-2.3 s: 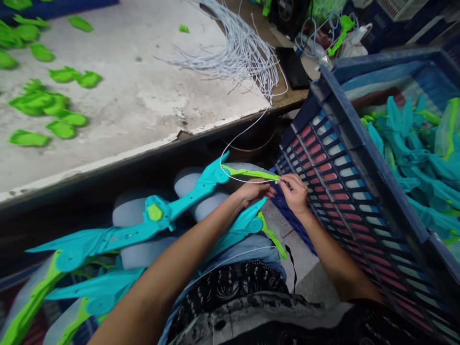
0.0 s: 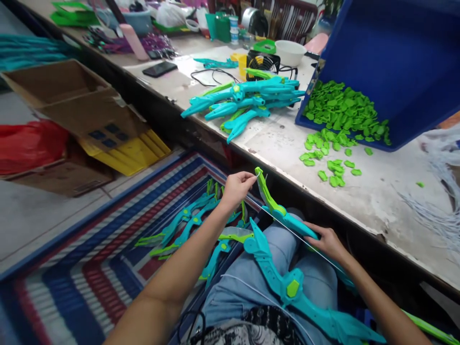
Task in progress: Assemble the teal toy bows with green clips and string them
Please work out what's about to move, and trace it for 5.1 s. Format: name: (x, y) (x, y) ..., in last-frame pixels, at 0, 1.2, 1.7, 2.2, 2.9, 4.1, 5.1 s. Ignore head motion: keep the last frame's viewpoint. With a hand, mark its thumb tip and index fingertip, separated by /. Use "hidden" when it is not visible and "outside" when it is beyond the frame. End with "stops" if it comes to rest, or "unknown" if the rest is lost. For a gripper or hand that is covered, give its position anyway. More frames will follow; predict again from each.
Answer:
teal toy bow with green tips: (316, 238) (313, 244) (304, 247) (317, 259) (320, 265) (309, 273) (286, 289)
teal toy bow with green tips: (291, 288) (291, 288) (291, 288) (291, 288) (291, 288) (291, 288) (293, 306)
white bow string: (316, 250) (306, 240) (300, 238) (346, 256) (352, 265) (306, 305) (330, 267)
white bow string: (270, 300) (270, 300) (270, 300) (270, 300) (270, 300) (270, 300) outside
left hand: (258, 176)/(256, 180) (262, 179)/(256, 177) (253, 188)/(251, 188) (254, 178)/(252, 178) (253, 175)/(251, 178) (233, 205)/(235, 199) (226, 285)/(235, 283)
right hand: (307, 237)/(300, 224) (268, 179)/(262, 171) (265, 169)/(268, 169) (250, 192)/(249, 195) (252, 179)/(247, 169) (256, 198)/(253, 202) (224, 264)/(226, 247)

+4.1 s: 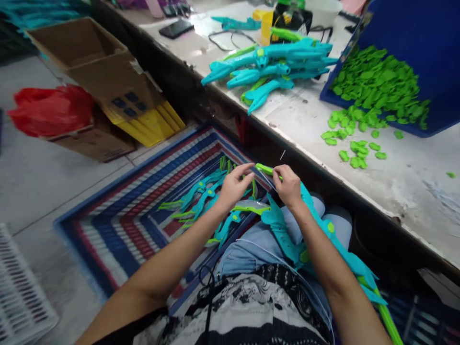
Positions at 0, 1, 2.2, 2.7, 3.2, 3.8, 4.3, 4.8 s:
teal toy bow with green tips: (331, 232) (309, 241) stops
teal toy bow with green tips: (302, 255) (296, 270) (294, 262) (295, 262) (295, 262) (291, 267) (285, 272) (294, 278)
white bow string: (316, 264) (343, 236) stops
white bow string: (280, 259) (268, 305) (262, 293) (263, 293) (262, 293) (264, 294) (263, 294) (255, 283)
left hand: (252, 176)/(254, 170) (248, 239)/(253, 240) (225, 213)/(226, 215) (224, 214)/(226, 215) (223, 214)/(226, 216) (225, 212)/(223, 203) (225, 214)/(225, 207) (234, 220)/(235, 217)
right hand: (274, 172)/(270, 175) (241, 227)/(242, 214) (250, 224)/(248, 213) (250, 224)/(248, 213) (250, 224)/(248, 214) (248, 225)/(248, 215) (226, 214)/(222, 216) (249, 186)/(247, 187)

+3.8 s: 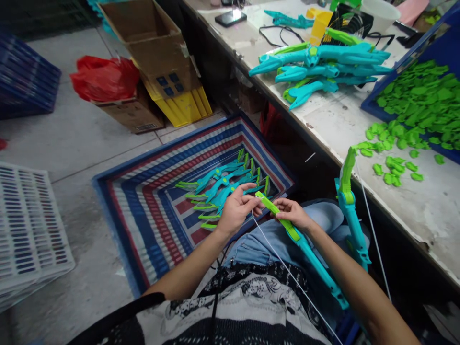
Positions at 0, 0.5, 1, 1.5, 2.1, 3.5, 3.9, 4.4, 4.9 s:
teal toy bow with green tips: (316, 264) (316, 265) (321, 273) (330, 275) (325, 273) (313, 277) (322, 276) (328, 279) (320, 275)
white bow string: (295, 280) (293, 280) (283, 269) (253, 212) (247, 213) (281, 271) (281, 273) (283, 282) (275, 290)
left hand: (263, 197)/(256, 189) (262, 199)/(257, 193) (266, 207)/(266, 205) (246, 202)/(242, 210) (241, 216)/(242, 216) (264, 203)/(263, 200) (265, 210)/(267, 214) (262, 205)/(263, 203) (299, 239)/(299, 227)
right hand: (275, 216)/(272, 207) (262, 200)/(257, 201) (287, 177)/(285, 179) (251, 224)/(248, 228) (246, 231)/(241, 231) (264, 199)/(260, 202) (266, 208)/(263, 211) (325, 232)/(321, 232) (339, 307)/(346, 298)

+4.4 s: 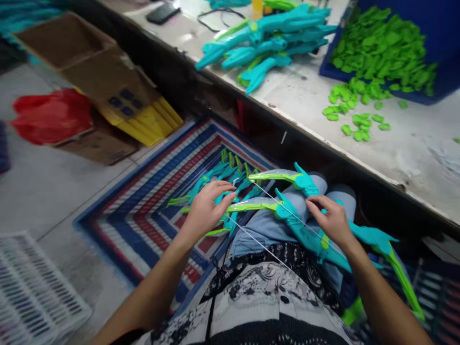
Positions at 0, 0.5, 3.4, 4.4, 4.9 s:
teal toy bow with green tips: (321, 243) (313, 241) (281, 77) (254, 30) (256, 21)
white bow string: (277, 259) (277, 268) (251, 87) hidden hidden
left hand: (238, 194)/(241, 192) (288, 216)/(287, 205) unknown
right hand: (306, 202)/(303, 203) (340, 265)/(345, 255) (362, 136)/(379, 120) (289, 130)/(290, 116) unknown

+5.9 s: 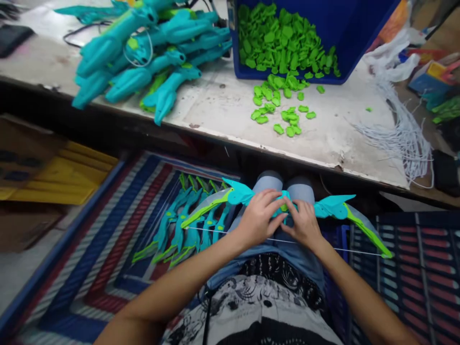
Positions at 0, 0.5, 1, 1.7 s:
teal toy bow with green tips: (283, 205) (208, 218) outside (167, 236)
white bow string: (284, 241) (241, 255) outside (131, 229)
left hand: (284, 214)/(290, 204) (208, 229)/(215, 208) outside (159, 232)/(158, 222)
right hand: (280, 216)/(282, 195) (215, 237)/(206, 222) (114, 238)/(89, 217) (159, 213)/(148, 212)

